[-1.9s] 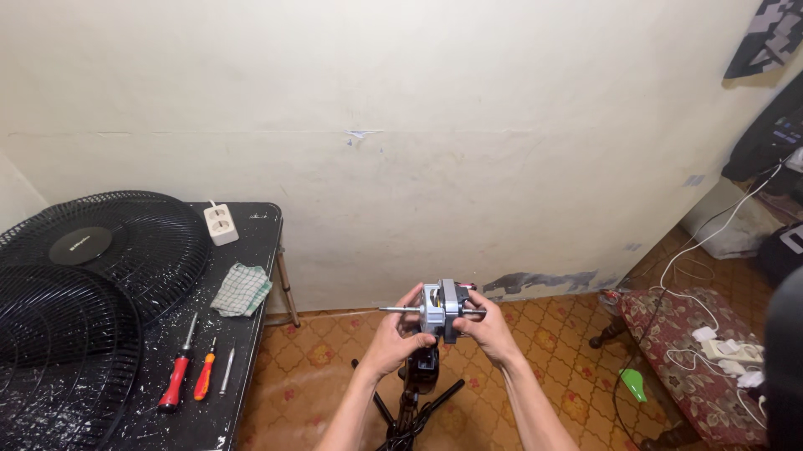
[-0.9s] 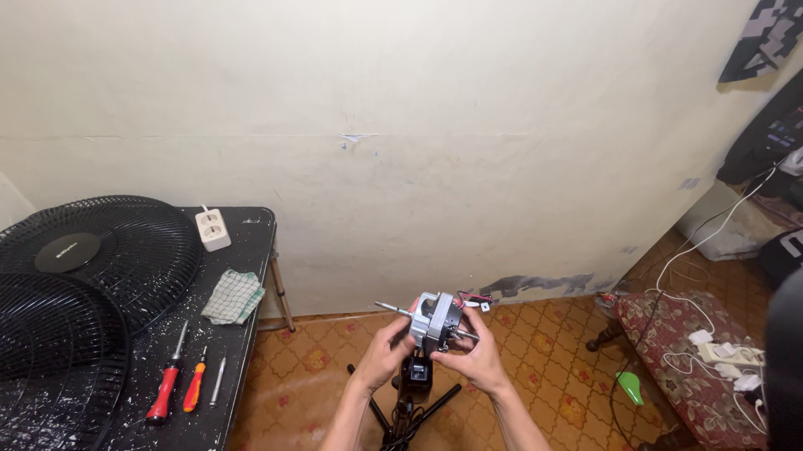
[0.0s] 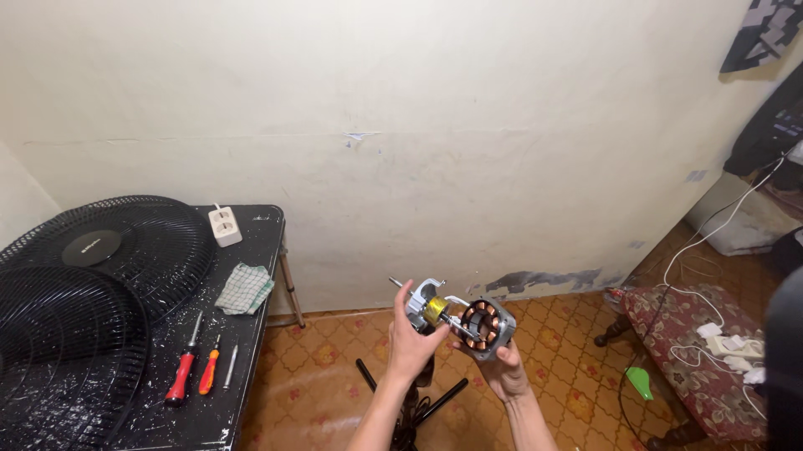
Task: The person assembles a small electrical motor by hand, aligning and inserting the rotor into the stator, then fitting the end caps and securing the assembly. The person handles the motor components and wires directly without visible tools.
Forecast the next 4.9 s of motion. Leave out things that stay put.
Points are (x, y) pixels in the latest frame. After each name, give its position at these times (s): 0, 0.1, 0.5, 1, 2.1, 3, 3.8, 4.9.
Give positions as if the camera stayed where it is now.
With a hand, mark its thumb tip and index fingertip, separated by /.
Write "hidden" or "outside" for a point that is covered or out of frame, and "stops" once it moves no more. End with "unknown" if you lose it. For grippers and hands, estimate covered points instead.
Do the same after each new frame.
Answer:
motor stator with copper windings and wires: (484, 327) (488, 329) (488, 336) (497, 342) (475, 400) (472, 396) (501, 376) (469, 330)
left hand: (446, 327)/(411, 283) (443, 320)/(418, 281) (439, 321)/(422, 292) (437, 323)/(408, 283) (471, 444)/(471, 373) (474, 435)/(466, 364) (486, 387)/(466, 352) (442, 378)/(441, 359)
right hand: (499, 349)/(479, 308) (505, 348)/(475, 312) (507, 352)/(477, 318) (523, 358)/(477, 325) (548, 369)/(513, 354) (479, 352)/(467, 348) (507, 400)/(501, 339) (461, 355)/(484, 302)

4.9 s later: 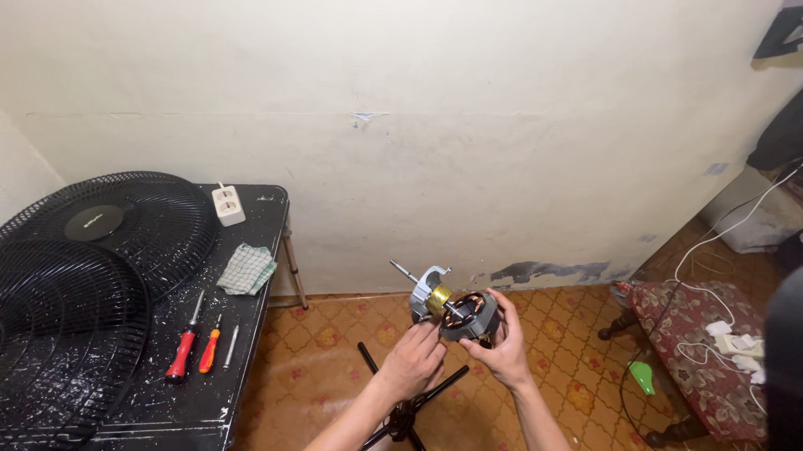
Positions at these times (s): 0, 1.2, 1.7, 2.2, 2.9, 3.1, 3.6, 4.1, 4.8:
motor stator with copper windings and wires: (470, 318) (459, 293) (457, 285) (447, 289) (437, 288) (437, 289) (444, 292) (451, 290) (453, 292)
silver motor end cap with rotor and shaft: (432, 293) (432, 293) (439, 278) (434, 284) (422, 285) (422, 286) (430, 291) (435, 291) (436, 287)
left hand: (441, 365)/(441, 345) (415, 322)/(404, 302) (424, 264)/(445, 253) (418, 273)/(434, 255) (413, 294)/(422, 259) (413, 290)/(423, 260) (422, 295)/(421, 261) (438, 300)/(428, 266) (441, 321)/(420, 270)
right hand: (462, 342)/(487, 290) (437, 310)/(475, 270) (445, 312)/(466, 259) (443, 309)/(449, 258) (429, 319)/(442, 261) (428, 319)/(444, 262) (439, 325)/(446, 264) (454, 323)/(442, 256) (437, 322)/(453, 264)

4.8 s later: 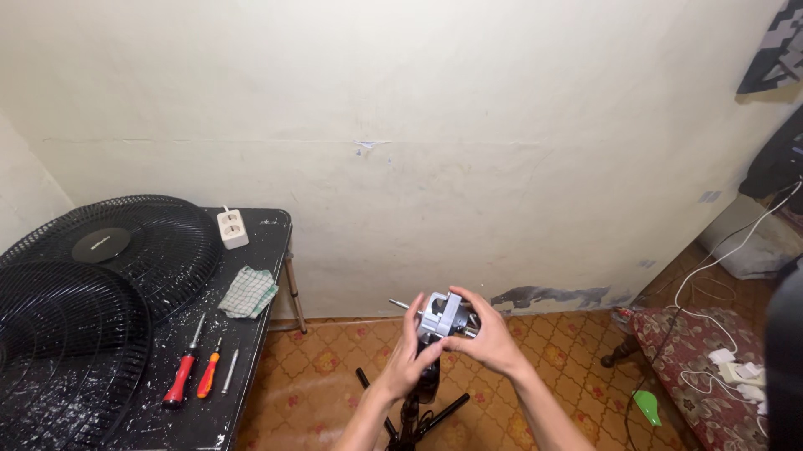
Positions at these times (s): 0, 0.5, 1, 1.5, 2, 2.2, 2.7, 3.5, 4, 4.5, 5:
motor stator with copper windings and wires: (453, 316) (436, 319) (433, 324) (427, 315) (422, 314) (420, 311) (410, 315) (409, 317) (412, 319) (413, 319) (410, 311)
silver motor end cap with rotor and shaft: (434, 312) (423, 308) (426, 309) (426, 300) (430, 301) (430, 300) (420, 303) (419, 306) (421, 308) (426, 307) (424, 300)
left hand: (441, 345)/(420, 294) (443, 344)/(411, 308) (430, 346)/(416, 305) (408, 318)/(409, 303) (397, 303)/(405, 293) (407, 321)/(401, 289) (380, 272)/(415, 292) (381, 274)/(414, 296) (387, 277)/(416, 296) (379, 273)/(409, 286) (394, 340)/(390, 329)
right hand: (437, 346)/(453, 287) (417, 340)/(448, 284) (457, 319)/(449, 309) (447, 317)/(447, 307) (438, 323)/(445, 315) (433, 319)/(444, 314) (423, 330)/(430, 314) (419, 354)/(427, 310) (430, 357)/(430, 307) (415, 339)/(427, 300) (434, 321)/(431, 296)

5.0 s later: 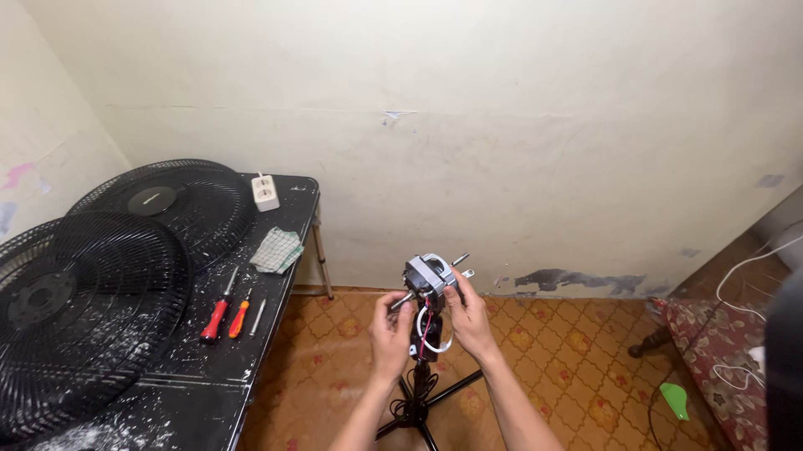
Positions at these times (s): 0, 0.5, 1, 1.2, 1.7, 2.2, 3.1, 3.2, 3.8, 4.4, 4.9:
motor stator with copper windings and wires: (424, 278) (429, 271) (429, 270) (433, 271) (441, 271) stops
silver motor end cap with rotor and shaft: (438, 268) (445, 268) (445, 268) (449, 267) (457, 270) (455, 271) (457, 268) (455, 269) (456, 263) stops
left hand: (408, 306)/(405, 296) (410, 283)/(410, 277) (421, 273)/(416, 252) (427, 270)/(422, 250) (432, 271)/(428, 248) (451, 303)/(425, 246) (446, 293)/(433, 245) (449, 290)/(435, 243) (467, 289)/(432, 245) (447, 289)/(423, 241) (454, 294)/(427, 240)
right hand: (446, 288)/(445, 266) (433, 281)/(449, 261) (433, 279)/(451, 261) (427, 291)/(451, 261) (436, 285)/(459, 253) (474, 268)/(454, 248) (444, 281)/(452, 247) (444, 277)/(457, 251) (464, 282)/(459, 264) (456, 282)/(461, 262) (453, 269)/(456, 257)

